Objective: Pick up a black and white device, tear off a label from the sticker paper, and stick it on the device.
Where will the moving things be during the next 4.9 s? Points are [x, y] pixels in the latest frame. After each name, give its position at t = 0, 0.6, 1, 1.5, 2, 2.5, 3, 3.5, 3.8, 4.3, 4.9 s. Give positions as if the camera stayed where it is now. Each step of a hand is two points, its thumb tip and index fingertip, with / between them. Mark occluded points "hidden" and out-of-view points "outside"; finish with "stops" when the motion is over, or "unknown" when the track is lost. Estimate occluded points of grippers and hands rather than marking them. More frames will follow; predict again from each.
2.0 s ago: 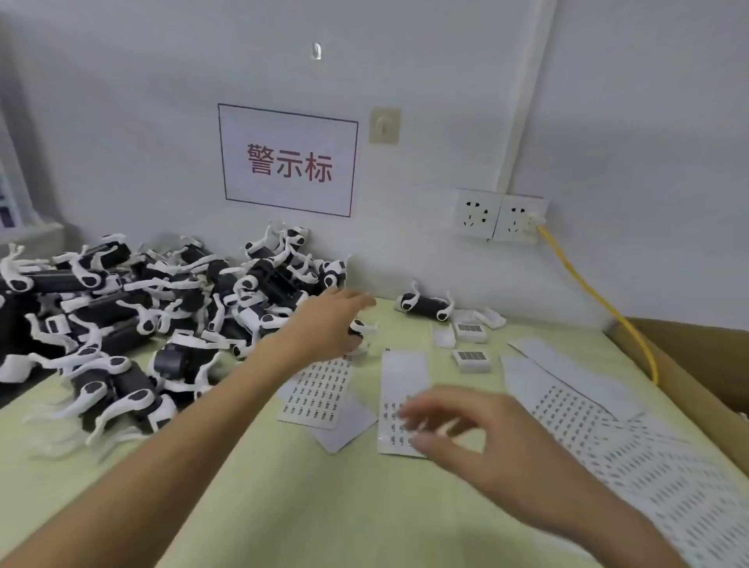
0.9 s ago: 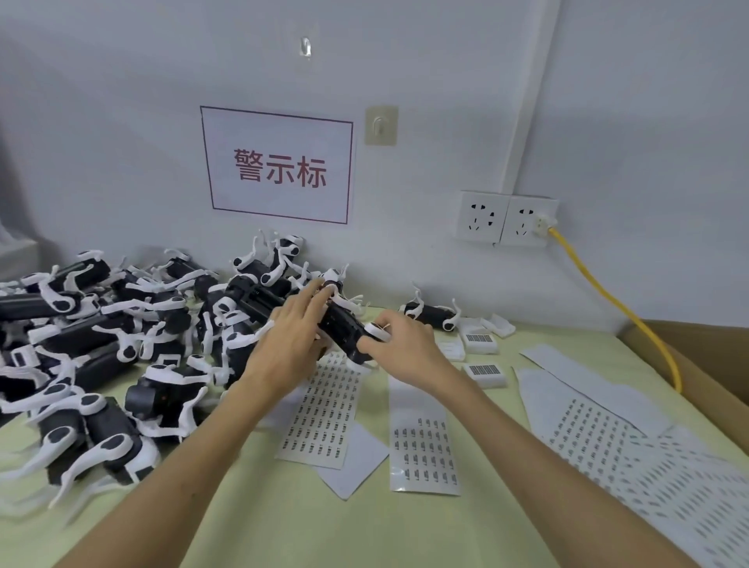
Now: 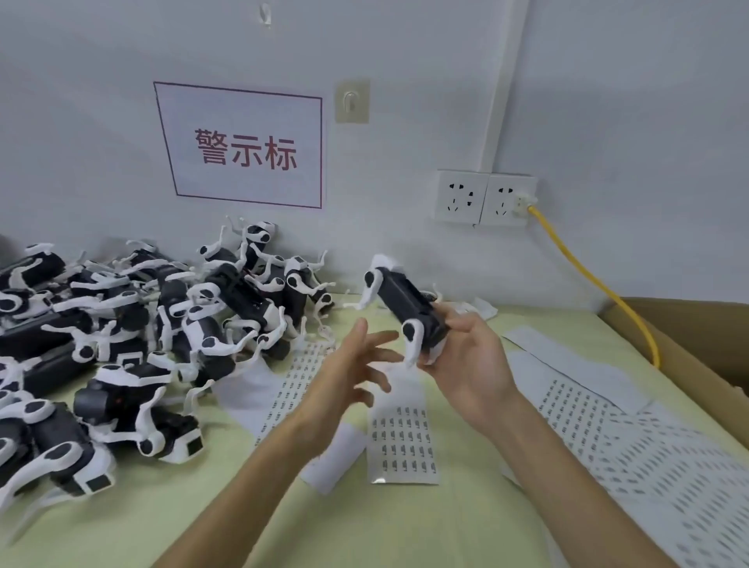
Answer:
black and white robot dog device: [407, 305] [330, 370] [342, 384] [367, 399] [373, 401] [377, 403] [385, 413] [388, 419] [386, 420] [356, 388] [375, 396]
partly used narrow sticker sheet: [400, 422] [394, 417] [424, 380] [432, 385] [443, 403] [443, 406] [438, 410] [448, 419] [449, 422] [424, 418] [421, 451]
small white label: hidden hidden hidden hidden hidden hidden hidden [447, 387] [449, 385] [452, 363] [436, 377]
left hand: [367, 315]/[406, 338] [342, 345]/[350, 360] [384, 379]/[383, 379] [410, 406]/[418, 366] [417, 406]/[431, 366] [412, 410]/[426, 374] [425, 437]/[434, 381] [425, 450]/[440, 390] [416, 449]/[433, 394] [392, 388]/[389, 370] [400, 379]/[424, 366]
right hand: [439, 325]/[416, 312] [390, 423]/[417, 383] [422, 395]/[434, 343] [423, 385]/[435, 347] [432, 382]/[437, 354] [434, 380]/[438, 360] [435, 383]/[441, 382] [446, 382]/[448, 387] [448, 386]/[447, 390] [460, 366]/[459, 364] [436, 375]/[440, 379]

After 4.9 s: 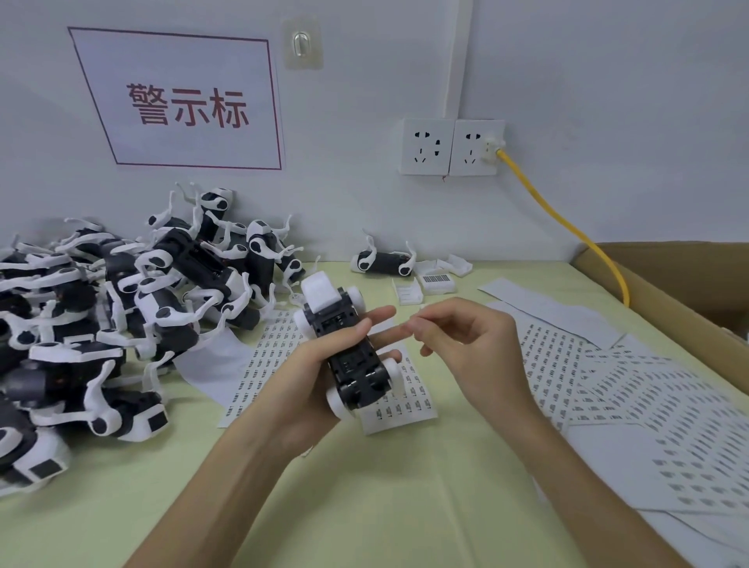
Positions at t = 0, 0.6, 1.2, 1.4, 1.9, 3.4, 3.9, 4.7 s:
black and white robot dog device: [346, 345] [338, 336] [357, 348] [361, 348] [318, 321] [335, 301] [335, 304] [332, 308]
small white label: [411, 322] [394, 297] [409, 310] [411, 313] [418, 305] [360, 310] [361, 312] [358, 317]
left hand: [371, 324]/[397, 311] [377, 326]/[386, 297] [394, 350]/[395, 311] [398, 349]/[397, 315] [326, 316]/[334, 312] [358, 310]/[388, 323] [361, 316]/[370, 325] [357, 320]/[358, 343]
right hand: [411, 320]/[414, 323] [408, 318]/[397, 319] [403, 317]/[403, 320] [406, 317]/[408, 325] [418, 309]/[414, 314] [369, 363]/[344, 315] [370, 359]/[344, 320] [368, 357]/[338, 325]

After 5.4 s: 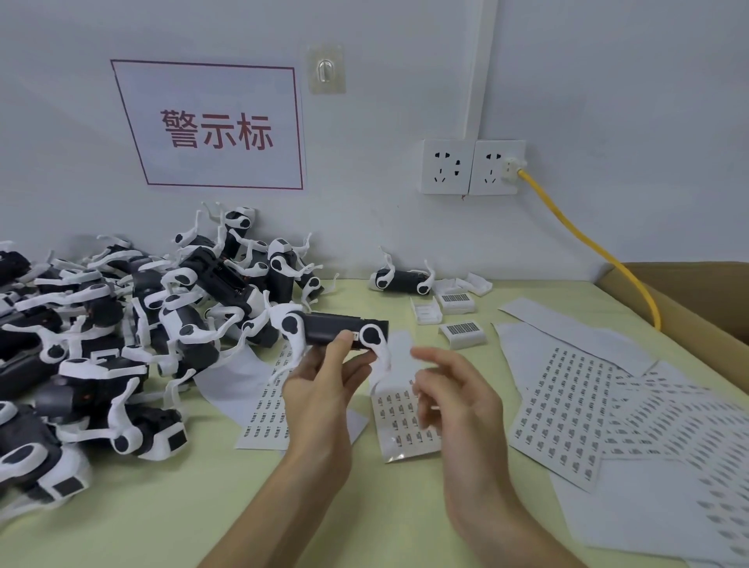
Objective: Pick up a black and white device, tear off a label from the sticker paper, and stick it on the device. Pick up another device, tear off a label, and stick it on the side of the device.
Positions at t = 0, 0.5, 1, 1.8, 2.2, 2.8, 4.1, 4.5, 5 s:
black and white robot dog device: [331, 329] [356, 323] [362, 325] [604, 278] outside hidden hidden hidden hidden
black and white robot dog device: [281, 272] [281, 272] [281, 272] [281, 272] [281, 272] [281, 272] [399, 351] [408, 351] [429, 368]
left hand: [348, 336]/[353, 344] [376, 333]/[379, 354] [378, 334]/[382, 334] [397, 393]/[410, 392] [397, 398]/[411, 398] [404, 395]/[416, 391] [373, 326]/[439, 352] [392, 340]/[433, 332] [418, 366]/[442, 355]
right hand: [414, 373]/[406, 353] [406, 365]/[405, 327] [395, 362]/[403, 334] [622, 289]/[590, 291] [657, 325]/[628, 312] [364, 315]/[375, 283] [443, 334]/[441, 352] [429, 347]/[422, 313] [419, 339]/[433, 346]

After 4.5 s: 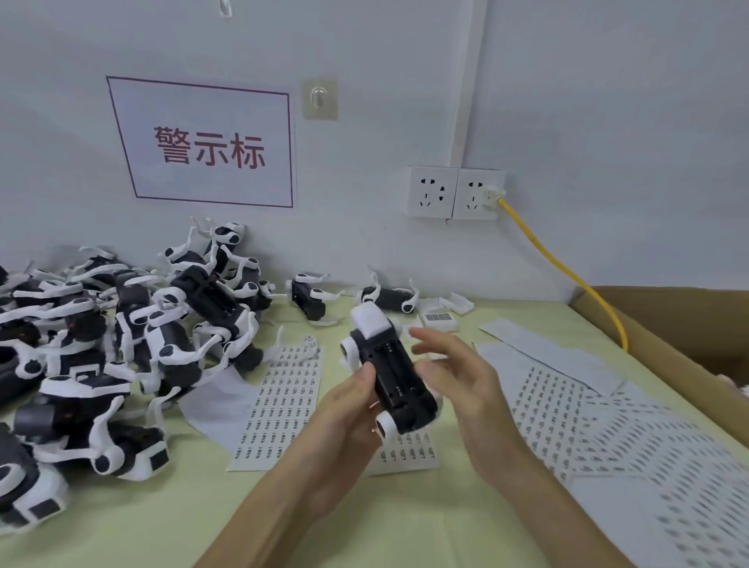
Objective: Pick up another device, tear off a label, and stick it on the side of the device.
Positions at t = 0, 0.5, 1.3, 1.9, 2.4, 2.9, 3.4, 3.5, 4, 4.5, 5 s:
black and white robot dog device: [392, 371] [412, 388] [386, 376] [308, 351] [342, 378] [361, 387] [360, 384] [361, 385] [375, 393] [358, 381] [342, 369]
partly used narrow sticker sheet: [404, 445] [404, 445] [404, 445] [386, 423] [408, 368] [412, 388] [408, 374] [411, 378] [420, 402] [392, 434] [392, 434]
small white label: hidden hidden hidden hidden hidden hidden hidden hidden [415, 375] [428, 351] [412, 364]
left hand: [377, 361]/[417, 353] [402, 386]/[424, 375] [385, 371]/[410, 370] [299, 337]/[324, 355] [358, 364]/[379, 372] [387, 389]/[407, 378] [382, 383]/[400, 372] [389, 389]/[401, 374] [398, 402]/[404, 374] [395, 378]/[378, 376] [352, 347]/[386, 377]
right hand: [412, 369]/[407, 335] [403, 361]/[416, 367] [394, 372]/[391, 363] [381, 434]/[396, 381] [423, 379]/[421, 326] [402, 374]/[409, 358] [403, 378]/[408, 362] [406, 379]/[410, 368] [420, 379]/[423, 388] [428, 353]/[430, 355] [412, 363]/[414, 364]

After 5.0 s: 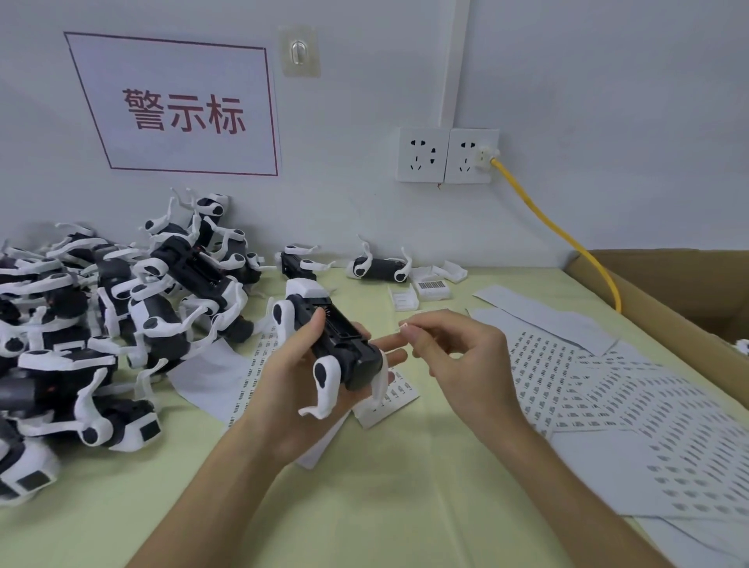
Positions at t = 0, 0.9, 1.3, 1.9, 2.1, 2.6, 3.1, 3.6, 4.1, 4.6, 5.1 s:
black and white robot dog device: [331, 334] [330, 333] [338, 335] [316, 319] [317, 314] [334, 313] stops
small white label: [403, 326] [397, 323] [412, 316] [385, 314] [348, 326] [357, 318] stops
left hand: [339, 308]/[376, 339] [337, 308]/[377, 329] [359, 312]/[377, 324] [313, 307]/[344, 314] [318, 304]/[353, 319] [368, 330]/[378, 351] [367, 328]/[379, 361] [369, 321]/[378, 372] [366, 321]/[388, 353] [369, 317]/[375, 351] [365, 320]/[361, 340]
right hand: [403, 326]/[404, 325] [401, 327]/[396, 331] [408, 324]/[411, 326] [407, 339]/[373, 321] [376, 373]/[337, 336] [370, 373]/[343, 327] [371, 372]/[349, 326] [368, 373]/[346, 328] [368, 378]/[347, 328] [370, 373]/[346, 329] [370, 371]/[346, 330]

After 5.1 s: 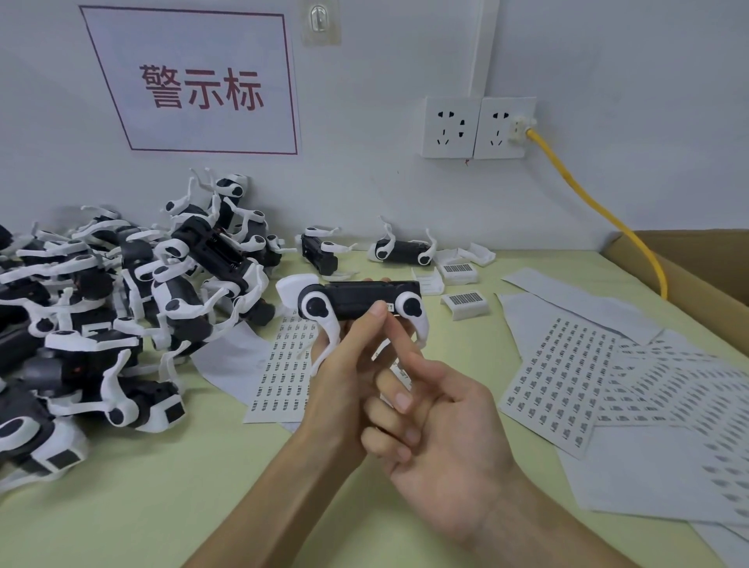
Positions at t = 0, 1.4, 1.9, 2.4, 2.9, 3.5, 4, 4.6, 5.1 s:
black and white robot dog device: [356, 299] [355, 304] [352, 305] [350, 305] [379, 301] [365, 310] [364, 301] [361, 305] [464, 283]
left hand: [394, 303]/[387, 325] [393, 309]/[387, 335] [382, 310]/[375, 330] [370, 306]/[380, 323] [423, 329]/[421, 323] [383, 320]/[393, 340] [349, 293]/[399, 316] [377, 310]/[391, 320] [392, 339]/[414, 328]
right hand: [399, 358]/[372, 314] [400, 358]/[370, 320] [401, 359]/[370, 321] [436, 352]/[403, 353] [437, 318]/[425, 318] [417, 329]/[416, 331] [422, 321]/[413, 321] [392, 347]/[399, 302] [494, 295]/[467, 298]

